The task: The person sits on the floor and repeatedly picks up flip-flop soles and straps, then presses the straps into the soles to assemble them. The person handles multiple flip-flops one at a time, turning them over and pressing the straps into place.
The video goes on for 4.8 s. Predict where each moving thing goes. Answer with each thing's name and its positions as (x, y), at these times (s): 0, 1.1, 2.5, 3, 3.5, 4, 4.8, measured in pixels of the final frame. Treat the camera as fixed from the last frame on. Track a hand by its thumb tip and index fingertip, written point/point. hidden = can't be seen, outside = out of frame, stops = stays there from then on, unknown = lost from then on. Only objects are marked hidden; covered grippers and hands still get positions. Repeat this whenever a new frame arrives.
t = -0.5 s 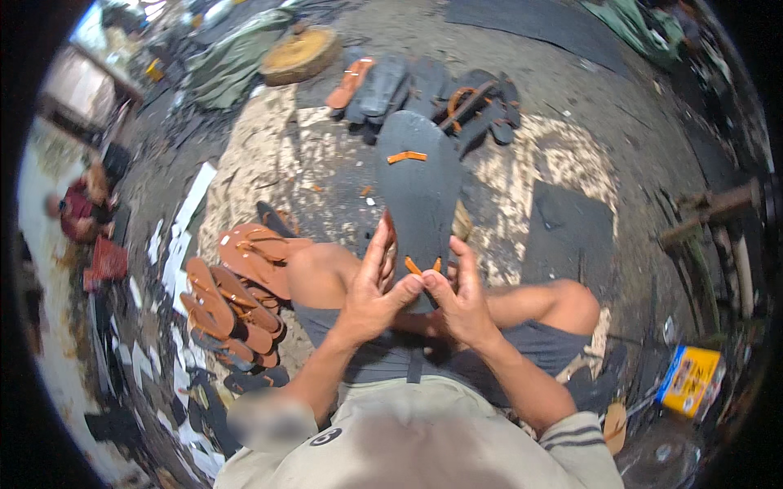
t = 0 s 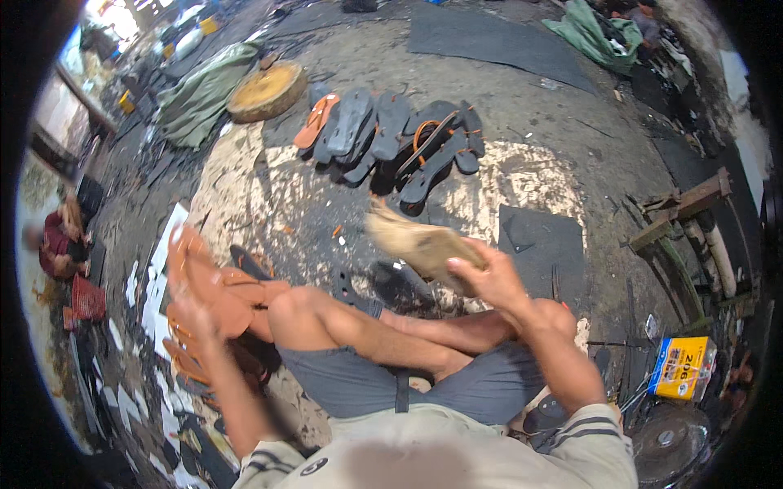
brown flip-flop with orange straps: (208, 287) (239, 302) stops
brown flip-flop with orange straps: (427, 142) (536, 153) (411, 341) (308, 284) (285, 218) (288, 284) (386, 363)
wooden shoe last: (428, 249) (428, 249) (428, 249) (391, 240) (366, 283) (333, 301) (364, 381)
wooden shoe last: (426, 248) (500, 253) stops
left hand: (187, 272)/(193, 258) (356, 248)/(363, 224) (386, 320)/(353, 273) (312, 314)/(310, 292) (288, 255)/(292, 239) (212, 224)/(246, 175) (334, 411)/(321, 356)
right hand: (452, 265)/(457, 245) (548, 215)/(549, 211) (414, 308)/(418, 292) (398, 248)/(417, 229) (413, 325)/(412, 287) (371, 354)/(390, 300) (413, 385)/(401, 408)

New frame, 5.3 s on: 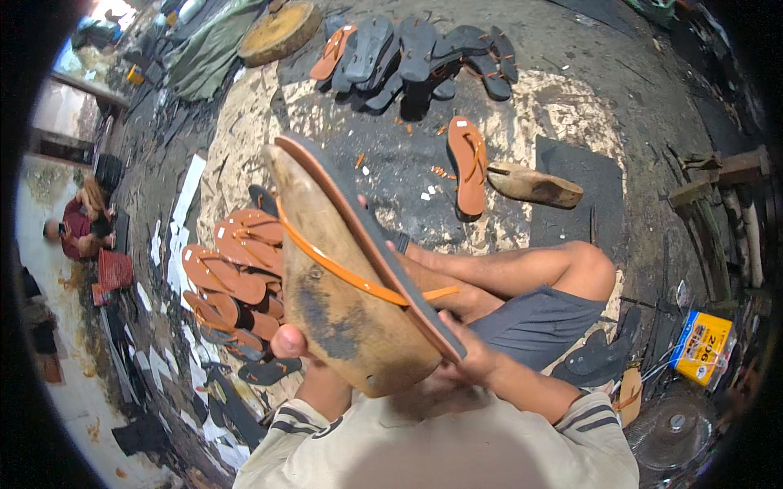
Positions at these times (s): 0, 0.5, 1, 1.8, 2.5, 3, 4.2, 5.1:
brown flip-flop with orange straps: (371, 251) (391, 195) (263, 193) (226, 251) stops
brown flip-flop with orange straps: (467, 165) (467, 165) (467, 165) (476, 156) (415, 303) (412, 223) (299, 212) (408, 299)
wooden shoe last: (343, 287) (323, 239) (306, 191) (394, 165) (394, 165) (394, 165) (335, 221) (376, 325)
left hand: (287, 328)/(328, 212) (398, 274)/(367, 222) (265, 217)/(293, 168) (277, 199)/(271, 177) (418, 295)/(411, 277) (422, 268)/(378, 202) (229, 147)/(267, 102) (350, 360)/(336, 290)
right hand: (433, 306)/(390, 313) (423, 274)/(424, 225) (378, 271)/(406, 186) (479, 189)/(493, 164) (428, 282)/(421, 256) (431, 209)/(429, 194) (382, 296)/(410, 237) (452, 340)/(448, 373)

